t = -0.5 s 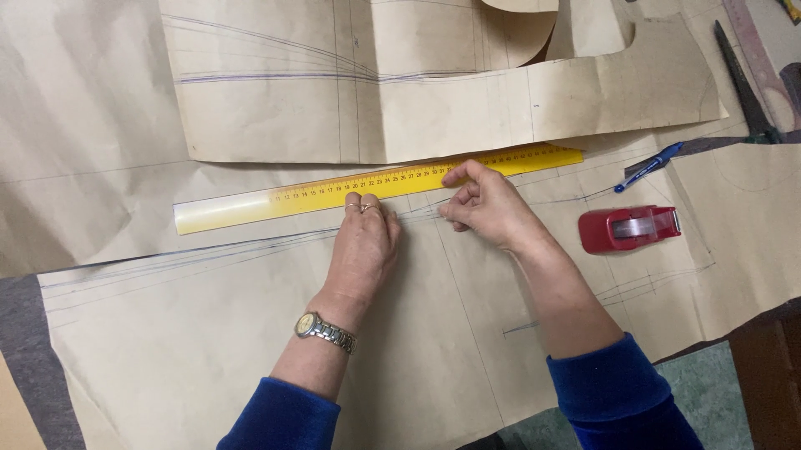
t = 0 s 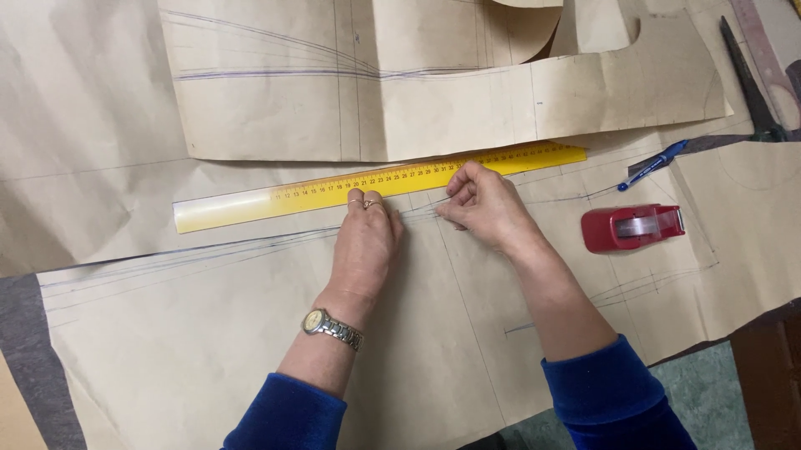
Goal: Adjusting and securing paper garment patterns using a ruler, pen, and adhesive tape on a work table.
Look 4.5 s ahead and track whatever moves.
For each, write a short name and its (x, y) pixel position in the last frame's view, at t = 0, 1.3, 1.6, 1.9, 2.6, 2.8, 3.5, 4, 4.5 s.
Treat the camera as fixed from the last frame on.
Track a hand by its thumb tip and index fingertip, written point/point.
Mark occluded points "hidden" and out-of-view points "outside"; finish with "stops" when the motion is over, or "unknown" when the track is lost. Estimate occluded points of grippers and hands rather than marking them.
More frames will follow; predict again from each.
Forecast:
strip of clear adhesive tape: (419, 211) (418, 212) (416, 210) (420, 212) (391, 225) stops
large brown paper pattern piece: (404, 319) (404, 319) (404, 319) (404, 319) (404, 319) (404, 319) (397, 346) (394, 354) (400, 349)
left hand: (388, 212)/(379, 209) (388, 215)/(377, 210) (394, 236)/(390, 210) (395, 244)/(418, 210) (275, 238)/(280, 221) (63, 259)/outside (36, 268)/(2, 287) (24, 234)/outside (66, 248)/(37, 273)
right hand: (444, 215)/(449, 194) (449, 212)/(450, 200) (441, 211)/(456, 202) (442, 211)/(457, 203) (348, 280)/(369, 219) (348, 286)/(358, 223) (345, 290)/(359, 228) (343, 295)/(359, 229) (346, 298)/(358, 231)

